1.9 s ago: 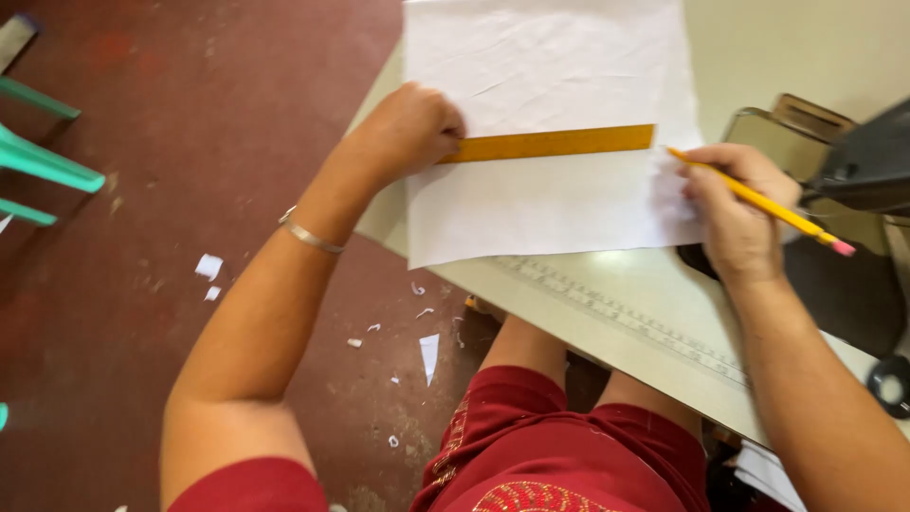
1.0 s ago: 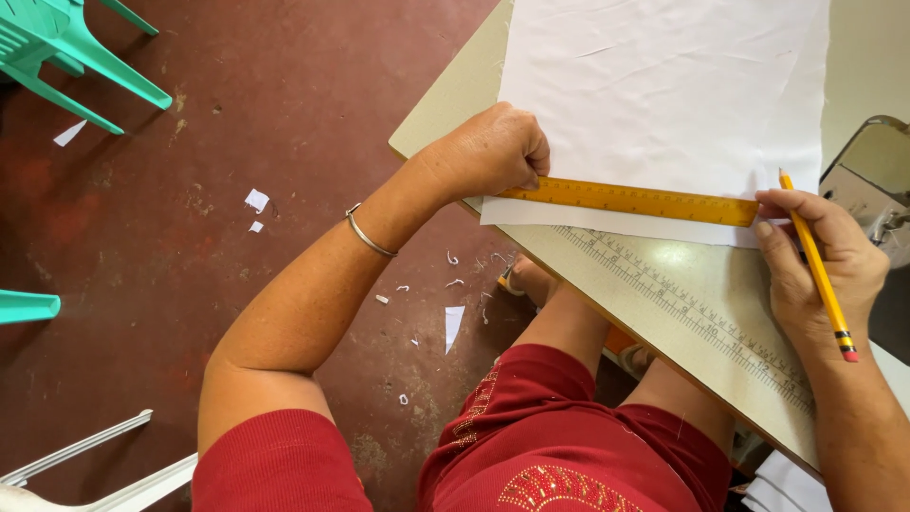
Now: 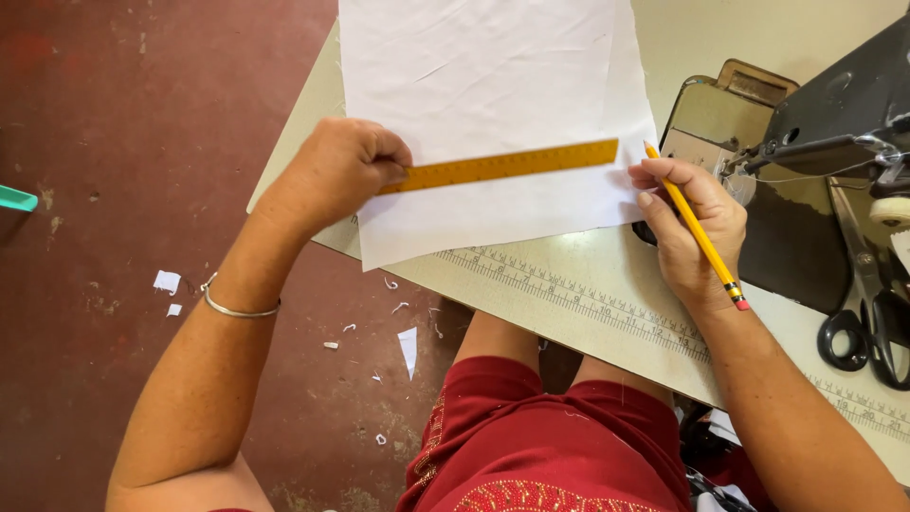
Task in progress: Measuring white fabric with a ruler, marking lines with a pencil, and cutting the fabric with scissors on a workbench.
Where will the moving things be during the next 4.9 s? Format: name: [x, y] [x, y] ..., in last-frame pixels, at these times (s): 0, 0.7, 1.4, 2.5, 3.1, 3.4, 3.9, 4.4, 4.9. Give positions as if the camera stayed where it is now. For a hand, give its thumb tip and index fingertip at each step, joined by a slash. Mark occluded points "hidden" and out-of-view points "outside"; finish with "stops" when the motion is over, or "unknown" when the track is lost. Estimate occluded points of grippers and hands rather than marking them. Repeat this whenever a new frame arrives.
yellow ruler: [462, 171] [443, 136] [455, 136] [455, 136] [444, 137] [446, 138] [451, 148] [476, 212] [480, 221]
yellow pencil with pink eraser: [697, 226] [692, 225] [696, 227] [690, 207] [682, 142] [679, 144] [675, 145] [715, 207] [713, 221]
left hand: [396, 172]/[406, 177] [388, 131]/[402, 136] [373, 131]/[396, 147] [386, 134]/[407, 136] [329, 165]/[320, 131] [331, 170]/[322, 143] [314, 160]/[319, 150] [336, 232]/[343, 228] [343, 241]/[353, 240]
right hand: [644, 193]/[644, 168] [640, 196]/[640, 170] [640, 196]/[641, 172] [636, 164]/[631, 149] [628, 130]/[635, 95] [625, 134]/[631, 101] [623, 127]/[618, 102] [636, 190]/[642, 166] [637, 203]/[646, 178]

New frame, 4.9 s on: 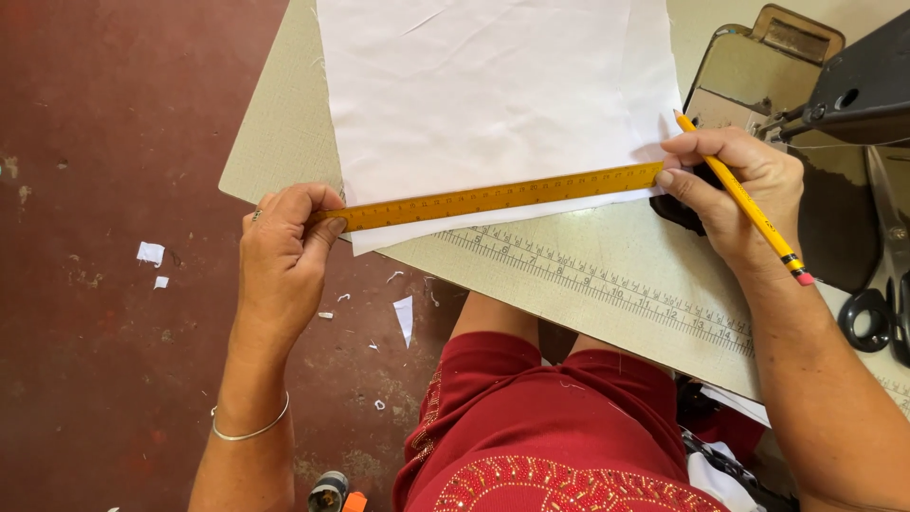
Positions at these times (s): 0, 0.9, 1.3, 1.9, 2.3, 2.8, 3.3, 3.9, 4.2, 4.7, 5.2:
yellow ruler: [483, 198] [505, 203] [502, 203] [491, 205] [481, 206] [462, 206] [456, 208] [459, 210] [461, 223] [458, 247] [405, 103]
yellow pencil with pink eraser: [742, 196] [713, 151] [710, 152] [703, 159] [729, 198] [705, 197] [789, 231] [735, 251] [825, 292] [685, 320] [682, 329]
left hand: [332, 221]/[343, 221] [333, 226]/[344, 228] [329, 227]/[341, 226] [318, 226]/[336, 226] [322, 225]/[331, 220] [326, 223]/[347, 194] [590, 216]/[602, 197] [594, 216]/[612, 194] [583, 217]/[604, 202] [549, 232]/[554, 240] [507, 94]/[550, 84]
right hand: [657, 175]/[669, 147] [672, 176]/[677, 146] [671, 180]/[675, 150] [658, 183]/[665, 149] [647, 181]/[666, 141] [637, 183]/[642, 153] [710, 164]/[687, 141] [672, 195]/[656, 193] [734, 229]/[719, 220] [640, 275]/[632, 252] [637, 280]/[635, 255]

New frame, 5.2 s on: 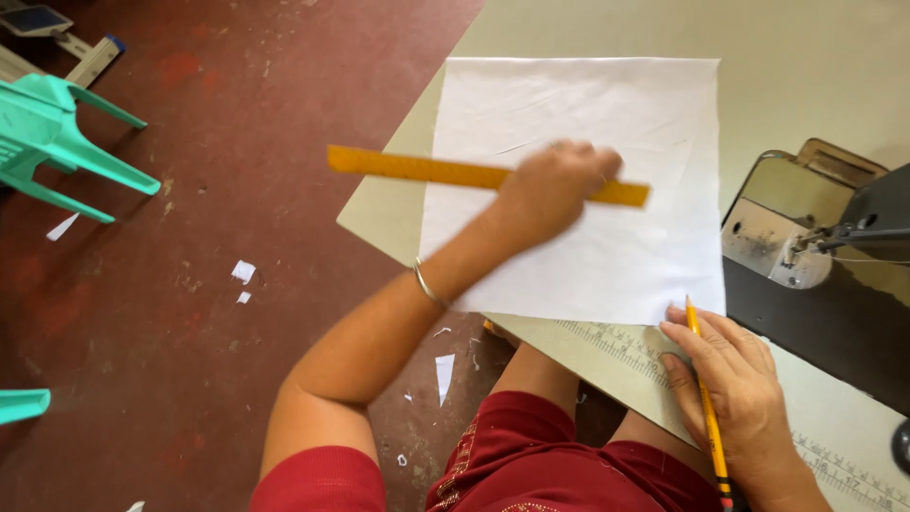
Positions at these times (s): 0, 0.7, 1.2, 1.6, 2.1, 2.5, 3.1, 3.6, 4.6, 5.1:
yellow ruler: [486, 176] [525, 88] [539, 103] [553, 102] [557, 91] [556, 88] [559, 81] [558, 84] [543, 80] [543, 79]
yellow pencil with pink eraser: [708, 404] [711, 379] [713, 118] [718, 127] [718, 126] [723, 125] [728, 131] [715, 139] [766, 130] [738, 133]
left hand: [569, 180]/[606, 177] [626, 92]/[620, 81] [597, 79]/[605, 29] [439, 93]/[427, 87] [444, 77]/[434, 71] [442, 76]/[432, 75] [441, 76]/[429, 75] [439, 78]/[430, 84] [660, 152]/[651, 95] [662, 154]/[650, 98]
right hand: [669, 353]/[667, 327] [677, 362]/[670, 334] [668, 116]/[671, 82] [672, 120]/[676, 88] [681, 118]/[681, 85] [686, 111]/[685, 81] [691, 115]/[689, 86] [690, 123]/[680, 95] [721, 103]/[724, 88] [704, 108]/[696, 99]

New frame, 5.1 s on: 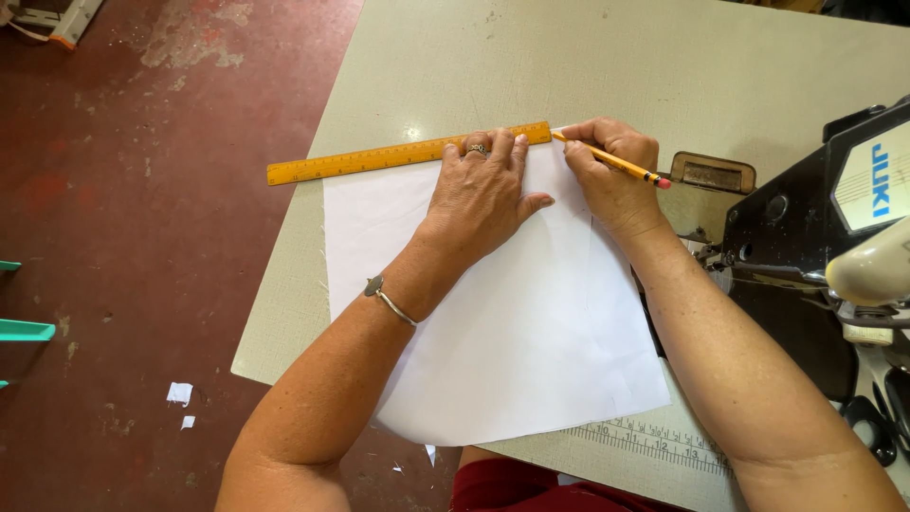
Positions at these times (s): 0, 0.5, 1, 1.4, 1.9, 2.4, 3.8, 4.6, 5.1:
yellow ruler: [409, 152] [412, 152] [414, 154] [403, 166] [536, 247] [549, 268] [562, 268] [555, 273] [563, 278]
left hand: [547, 198]/[520, 143] [545, 196]/[519, 144] [497, 149]/[522, 143] [463, 143]/[465, 131] [519, 152]/[514, 128] [552, 230]/[531, 145] [570, 261]/[537, 142] [564, 268]/[536, 148] [566, 266]/[541, 142]

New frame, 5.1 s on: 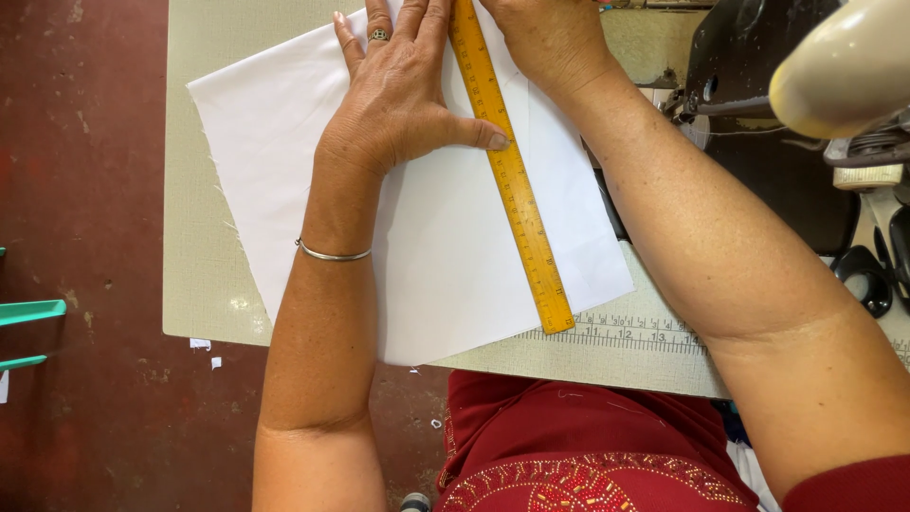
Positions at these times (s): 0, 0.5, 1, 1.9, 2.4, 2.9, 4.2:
yellow pencil with pink eraser: outside outside [535, 6] [715, 337] [675, 329] [674, 329] [692, 382]
left hand: [507, 144]/outside [508, 147]/outside [513, 148]/outside [529, 146]/outside [553, 252]/[497, 91] [553, 264]/[491, 92] [562, 260]/[493, 90]

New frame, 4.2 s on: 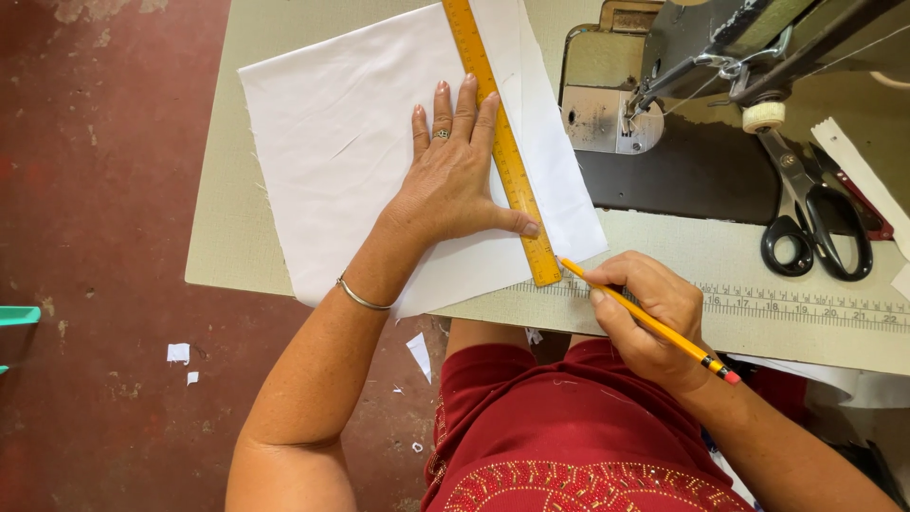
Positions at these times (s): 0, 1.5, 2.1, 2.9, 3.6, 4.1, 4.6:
yellow ruler: [500, 139] [502, 142] [506, 145] [506, 147] [501, 154] [629, 154] [619, 162]
yellow pencil with pink eraser: [650, 320] [581, 202] [503, 19] outside [564, 210] [700, 242] [726, 206]
left hand: [543, 235]/[490, 94] [542, 240]/[485, 101] [544, 243]/[488, 99] [544, 243]/[487, 99] [515, 257]/[516, 207] [513, 246]/[504, 185] [516, 248]/[496, 177]
right hand: [599, 289]/[589, 280] [539, 224]/[559, 234] [500, 45]/[519, 63] outside/[490, 10] [572, 257]/[585, 209] [684, 270]/[682, 255] [759, 259]/[737, 199]

